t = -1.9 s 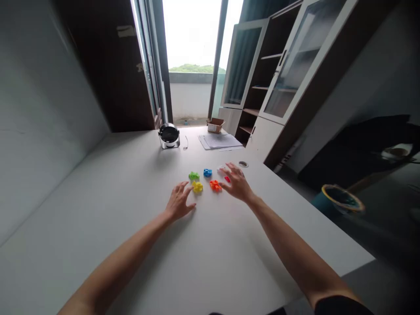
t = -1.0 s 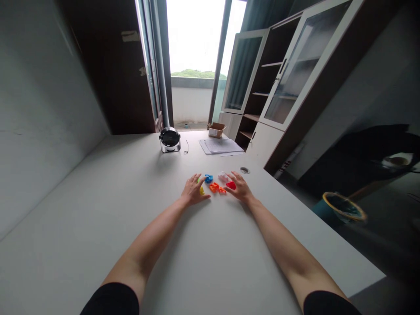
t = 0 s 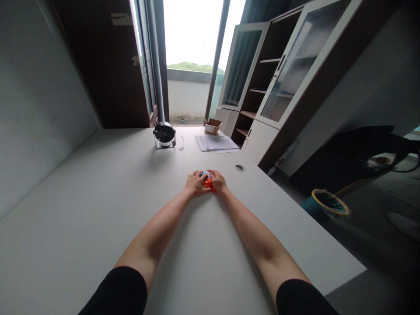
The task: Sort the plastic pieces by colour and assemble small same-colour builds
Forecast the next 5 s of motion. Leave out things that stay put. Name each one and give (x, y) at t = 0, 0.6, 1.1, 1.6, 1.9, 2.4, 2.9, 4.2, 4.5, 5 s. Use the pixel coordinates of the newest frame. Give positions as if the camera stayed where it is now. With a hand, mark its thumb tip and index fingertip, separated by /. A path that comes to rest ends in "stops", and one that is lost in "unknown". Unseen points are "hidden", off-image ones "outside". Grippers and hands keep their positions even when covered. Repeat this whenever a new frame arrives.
pile of colourful plastic pieces: (207, 181) (169, 191) (130, 202) (132, 198) (127, 193) (118, 196) stops
left hand: (212, 190)/(209, 176) (174, 202)/(172, 183) (141, 206)/(135, 191) (144, 199)/(138, 187) (137, 194)/(131, 184) (141, 197)/(141, 185) (165, 209)/(164, 194) (168, 212)/(165, 194) stops
right hand: (212, 173)/(208, 171) (178, 176)/(175, 175) (141, 181)/(137, 182) (143, 178)/(138, 180) (140, 175)/(135, 175) (170, 187)/(168, 190) (182, 203)/(180, 192) unknown

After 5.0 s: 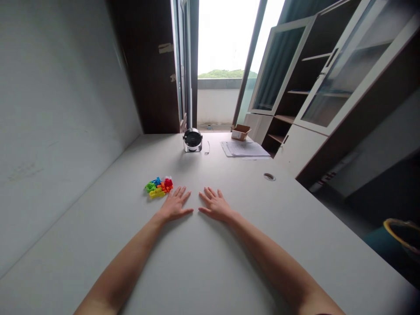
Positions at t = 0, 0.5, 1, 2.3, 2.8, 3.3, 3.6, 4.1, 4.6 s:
pile of colourful plastic pieces: (159, 187) (159, 187) (159, 187) (159, 187) (161, 186) (176, 189) (181, 193) (186, 196) (193, 197)
right hand: (199, 209)/(200, 193) (200, 209)/(201, 193) (199, 209)/(199, 193) (202, 206)/(201, 195) (202, 206)/(204, 210) (203, 203)/(206, 208) (204, 190)/(203, 193) (189, 180)/(185, 177) (202, 182)/(197, 179)

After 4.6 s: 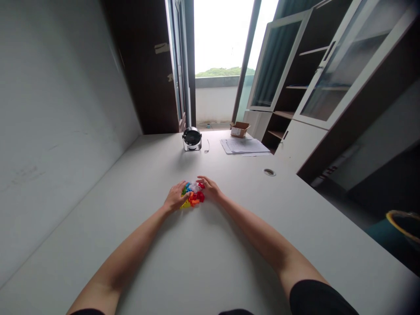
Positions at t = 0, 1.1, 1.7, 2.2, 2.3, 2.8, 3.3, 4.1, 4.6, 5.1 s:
small red plastic piece: hidden (207, 186) (230, 178) (228, 176) (228, 176) (228, 177) (225, 181) (214, 185) (210, 187) (209, 186)
bunch of red plastic pieces: hidden (204, 198) (205, 203) (211, 208) (212, 208) (212, 211) (211, 212) (210, 205) (203, 194) (202, 193)
left hand: (190, 192)/(189, 183) (202, 191)/(202, 191) (205, 200)/(210, 200) (212, 207)/(213, 206) (212, 208)/(213, 206) (213, 212)/(218, 210) (213, 212)/(217, 212) (210, 207)/(216, 202) (204, 198)/(207, 198) (203, 196)/(205, 193)
right hand: (202, 180)/(196, 177) (208, 190)/(205, 187) (230, 179)/(229, 175) (228, 181)/(226, 177) (228, 181)/(226, 177) (230, 179)/(227, 174) (227, 181)/(225, 176) (215, 187)/(217, 189) (214, 188)/(215, 190) (212, 190)/(212, 190)

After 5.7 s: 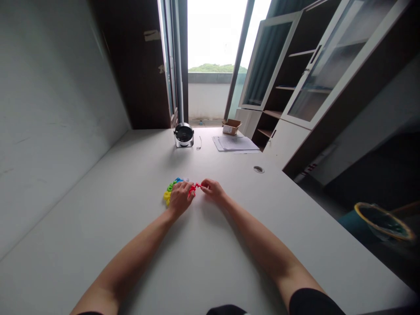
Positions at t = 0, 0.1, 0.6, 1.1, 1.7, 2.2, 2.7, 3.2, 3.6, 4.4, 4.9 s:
small red plastic piece: (198, 186) (196, 187) (194, 187) (195, 187) (196, 187) (196, 187) (196, 187) (196, 186) (197, 186) (216, 174) (215, 174)
left hand: (193, 191)/(195, 185) (193, 190)/(195, 184) (194, 190)/(193, 189) (193, 190)/(194, 185) (195, 191)/(195, 186) (193, 191)/(195, 188) (193, 190)/(194, 185) (193, 189)/(194, 185) (193, 189)/(194, 184) (194, 194)/(195, 195) (195, 196)/(195, 196)
right hand: (201, 188)/(202, 188) (199, 189)/(200, 191) (196, 189)/(198, 191) (198, 188)/(199, 193) (199, 187)/(199, 190) (199, 186)/(198, 186) (198, 187)/(197, 188) (198, 187)/(197, 185) (199, 189)/(196, 188) (216, 175)/(219, 178) (217, 178)/(217, 178)

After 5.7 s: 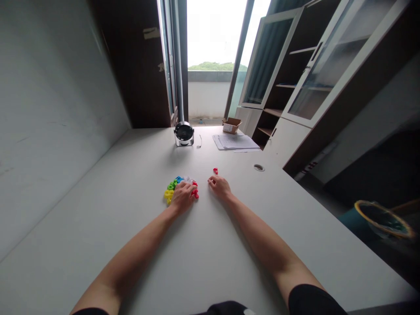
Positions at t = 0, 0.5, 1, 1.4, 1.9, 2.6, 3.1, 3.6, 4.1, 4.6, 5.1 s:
left hand: (195, 194)/(198, 190) (194, 190)/(196, 185) (193, 188)/(194, 184) (194, 189)/(194, 181) (194, 189)/(196, 183) (194, 188)/(194, 187) (195, 190)/(195, 183) (195, 190)/(195, 184) (195, 189)/(198, 181) stops
right hand: (210, 181)/(209, 182) (202, 184)/(201, 185) (197, 190)/(195, 189) (197, 184)/(198, 188) (199, 182)/(201, 190) (198, 185)/(199, 187) (198, 184)/(200, 189) (199, 184)/(199, 189) (199, 182)/(201, 190) (199, 185)/(197, 185) (201, 185)/(200, 188)

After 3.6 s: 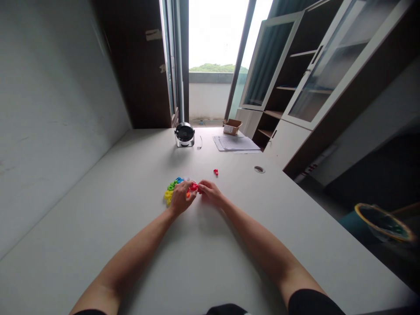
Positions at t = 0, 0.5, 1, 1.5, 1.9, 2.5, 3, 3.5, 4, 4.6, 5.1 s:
small red plastic piece: (198, 187) (200, 188) (198, 186) (199, 187) (198, 188) (195, 186) (195, 187) (196, 187) (197, 186) (196, 185) (224, 175)
right hand: (199, 185)/(199, 190) (199, 183)/(201, 191) (200, 186)/(197, 186) (201, 186)/(200, 190) (200, 185)/(201, 190) (198, 190)/(197, 187) (197, 190)/(196, 187) (199, 190)/(195, 188) (202, 189)/(197, 186) (197, 189)/(195, 189) (227, 176)/(225, 175)

